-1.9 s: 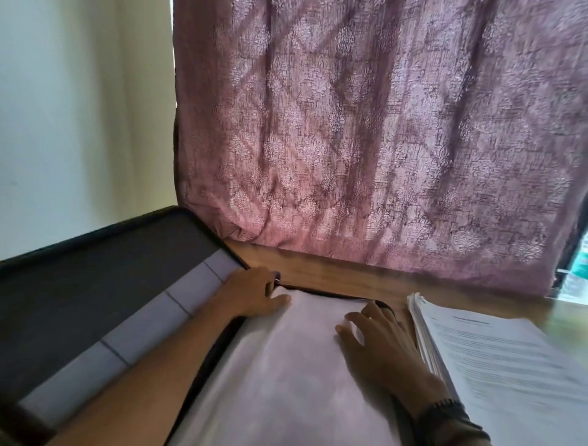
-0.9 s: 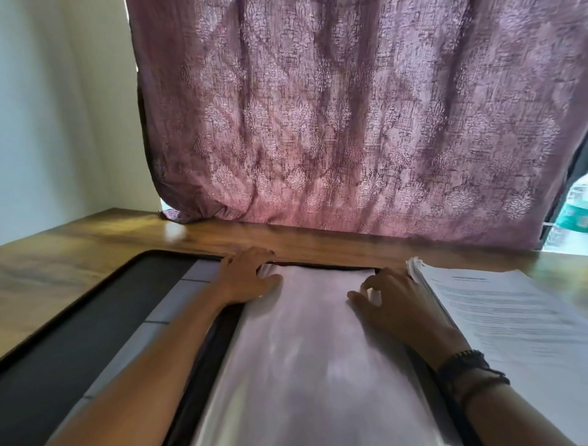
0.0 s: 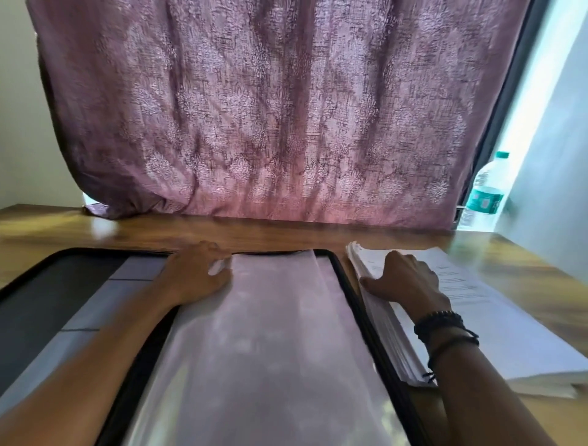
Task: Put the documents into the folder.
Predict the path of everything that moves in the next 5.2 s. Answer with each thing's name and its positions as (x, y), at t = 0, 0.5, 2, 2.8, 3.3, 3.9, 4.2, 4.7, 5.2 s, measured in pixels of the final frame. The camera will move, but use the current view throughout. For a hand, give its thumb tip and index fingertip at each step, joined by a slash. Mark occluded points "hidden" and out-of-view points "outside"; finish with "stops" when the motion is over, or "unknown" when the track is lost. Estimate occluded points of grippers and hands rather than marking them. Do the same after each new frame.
printed document with title: (464, 308) (457, 305) (329, 257) (276, 195) (257, 122) (254, 158) (244, 145) (230, 185) (252, 201)
clear plastic sleeve: (266, 340) (266, 340) (266, 340) (266, 340) (259, 303) (254, 311) (254, 309) (255, 311) (258, 316)
left hand: (233, 270)/(231, 253) (231, 270)/(238, 259) (296, 273)/(299, 255) (260, 245)/(256, 227) (238, 259)/(235, 256) (239, 265)/(239, 258) (238, 264)/(239, 254) (240, 253)/(239, 245) (204, 250)/(210, 241)
right hand: (365, 275)/(388, 266) (363, 276)/(395, 273) (303, 241)/(297, 233) (317, 252)/(312, 232) (295, 176)/(298, 159) (265, 201)/(275, 182) (246, 193)/(256, 169) (260, 209)/(258, 193) (283, 220)/(283, 205)

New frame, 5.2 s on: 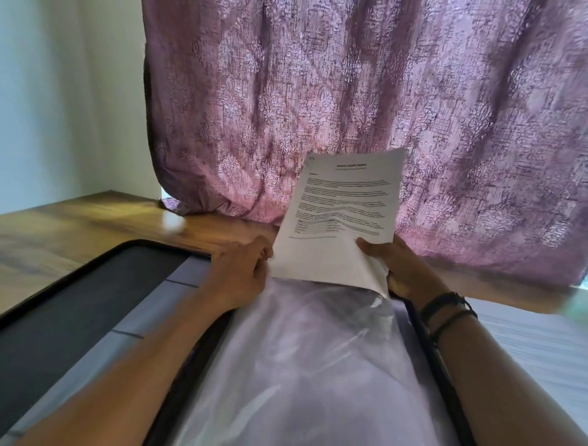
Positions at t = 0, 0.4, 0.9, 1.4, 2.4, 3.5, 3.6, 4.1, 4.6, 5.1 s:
printed document with title: (338, 223) (326, 243) (334, 248) (333, 258) (319, 296) (306, 337) (301, 352) (298, 387) (298, 403) (293, 397)
clear plastic sleeve: (317, 363) (312, 363) (308, 361) (318, 359) (316, 369) (308, 374) (309, 373) (306, 378) (304, 387) (298, 385)
left hand: (263, 264)/(270, 255) (263, 264)/(267, 255) (285, 275)/(281, 274) (328, 284)/(312, 284) (298, 273)/(299, 271) (297, 271)/(301, 268) (297, 270)/(299, 267) (297, 270)/(299, 266) (297, 266)/(298, 266) (291, 259)/(287, 257)
right hand: (355, 244)/(354, 225) (345, 261)/(337, 241) (351, 265)/(343, 244) (358, 248)/(350, 245) (355, 256)/(346, 256) (353, 267)/(343, 259) (351, 270)/(340, 269) (349, 256)/(344, 276) (341, 245)/(355, 272) (407, 256)/(371, 298)

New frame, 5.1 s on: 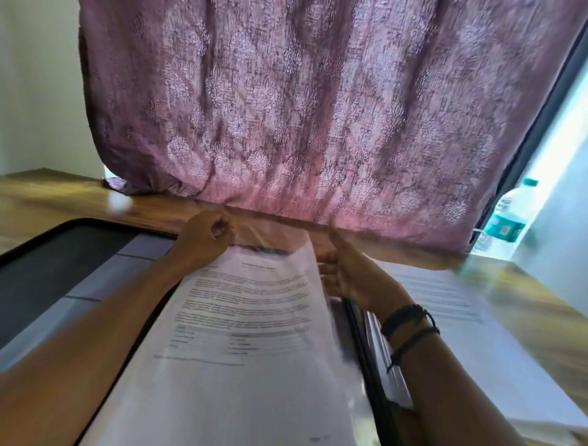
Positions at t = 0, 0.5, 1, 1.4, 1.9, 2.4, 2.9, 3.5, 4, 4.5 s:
printed document with title: (234, 340) (246, 338) (177, 328) (62, 289) (73, 291) stops
stapled printed document: (459, 336) (459, 336) (459, 336) (459, 336) (459, 336) (459, 336) (450, 327) (446, 328) (372, 314) (287, 280)
clear plastic sleeve: (239, 331) (251, 333) (177, 328) (62, 289) (73, 291) stops
left hand: (235, 231)/(232, 230) (315, 217)/(291, 226) (206, 216)/(210, 211) (28, 187)/(48, 161) (200, 218)/(207, 194) (250, 274)/(249, 255) (251, 274)/(249, 260) (255, 273)/(251, 260) (285, 255)/(284, 259) (275, 249)/(279, 234)
right hand: (327, 225)/(302, 261) (341, 227)/(280, 253) (301, 250)/(267, 260) (277, 253)/(267, 257) (289, 282)/(294, 292) (295, 280)/(304, 289) (349, 289)/(392, 293) (375, 286)/(388, 299) (348, 238)/(355, 252) (309, 246)/(312, 233)

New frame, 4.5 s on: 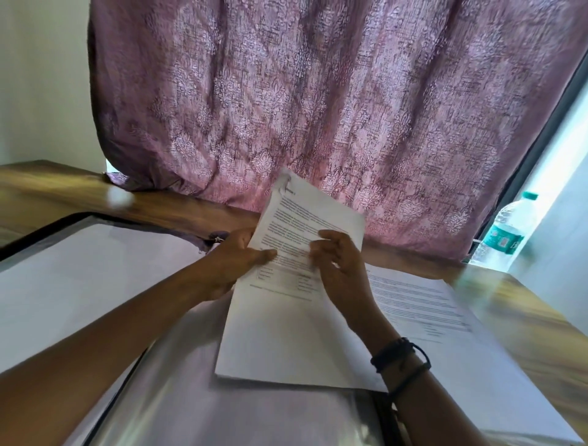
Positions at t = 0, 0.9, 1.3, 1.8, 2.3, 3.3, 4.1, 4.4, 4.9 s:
stapled printed document: (294, 285) (305, 180) (300, 188) (289, 213) (275, 235) (328, 181) (321, 164) (328, 157) (320, 143)
clear plastic sleeve: (248, 395) (248, 395) (248, 395) (248, 395) (248, 395) (248, 395) (241, 302) (249, 304) (252, 300)
left hand: (280, 253)/(286, 237) (253, 206)/(256, 188) (254, 221)/(255, 208) (250, 226)/(254, 215) (248, 237)/(258, 223) (231, 198)/(232, 218) (240, 258)/(244, 247) (242, 259)/(243, 252) (244, 256)/(244, 241)
right hand: (315, 251)/(318, 238) (330, 241)/(342, 223) (314, 263)/(328, 234) (315, 271)/(321, 238) (306, 274)/(306, 253) (338, 218)/(344, 203) (314, 198)/(328, 187) (317, 191)/(332, 179) (311, 180)/(324, 165)

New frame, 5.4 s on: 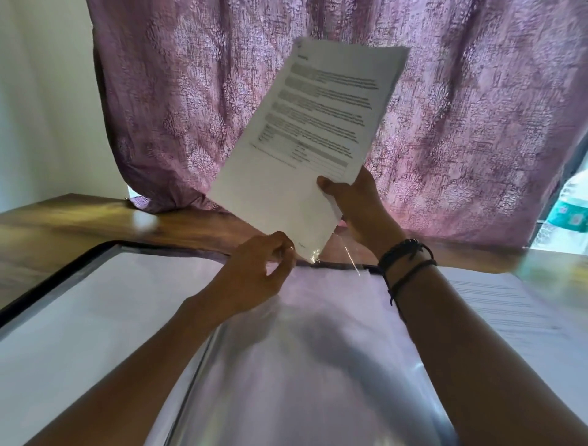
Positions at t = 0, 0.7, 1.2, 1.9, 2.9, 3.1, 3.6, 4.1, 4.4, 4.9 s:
stapled printed document: (311, 147) (321, 195) (326, 193) (309, 227) (307, 285) (307, 282) (304, 294) (307, 307) (304, 318) (300, 370)
clear plastic sleeve: (312, 349) (313, 351) (313, 355) (312, 364) (311, 375) (311, 372) (309, 378) (311, 384) (308, 383) (304, 378)
left hand: (296, 256)/(292, 258) (259, 250)/(263, 242) (256, 253)/(262, 246) (286, 263)/(273, 249) (275, 259)/(273, 259) (264, 261)/(270, 254) (266, 259)/(265, 255) (259, 261)/(278, 263) (263, 259)/(279, 260) (257, 256)/(276, 256)
right hand: (323, 182)/(322, 161) (344, 217)/(344, 202) (348, 213)/(349, 199) (338, 217)/(331, 220) (338, 239)/(335, 238) (339, 246)/(336, 242) (337, 248)/(330, 242) (339, 251)/(333, 245) (341, 245)/(337, 245) (330, 240)/(338, 255)

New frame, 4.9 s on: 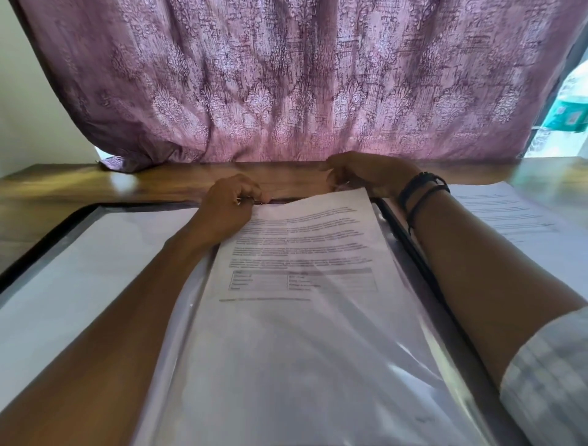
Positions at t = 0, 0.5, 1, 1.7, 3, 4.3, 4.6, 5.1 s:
stapled printed document: (303, 299) (306, 305) (298, 301) (168, 283) (102, 287) stops
stapled printed document: (524, 239) (524, 239) (524, 239) (524, 239) (571, 252) (308, 134) (323, 69) (324, 102)
clear plastic sleeve: (308, 303) (310, 300) (304, 301) (168, 283) (102, 287) stops
left hand: (244, 198)/(265, 195) (239, 196)/(261, 193) (289, 179)/(265, 173) (164, 166)/(167, 154) (300, 215)/(289, 214) (265, 143)/(272, 130) (268, 153)/(264, 133) (275, 172)/(272, 155)
right hand: (319, 171)/(328, 184) (328, 151)/(333, 176) (380, 149)/(326, 199) (328, 180)/(292, 199) (406, 211)/(427, 205) (365, 174)/(356, 169) (372, 154)/(378, 144) (356, 190)/(359, 156)

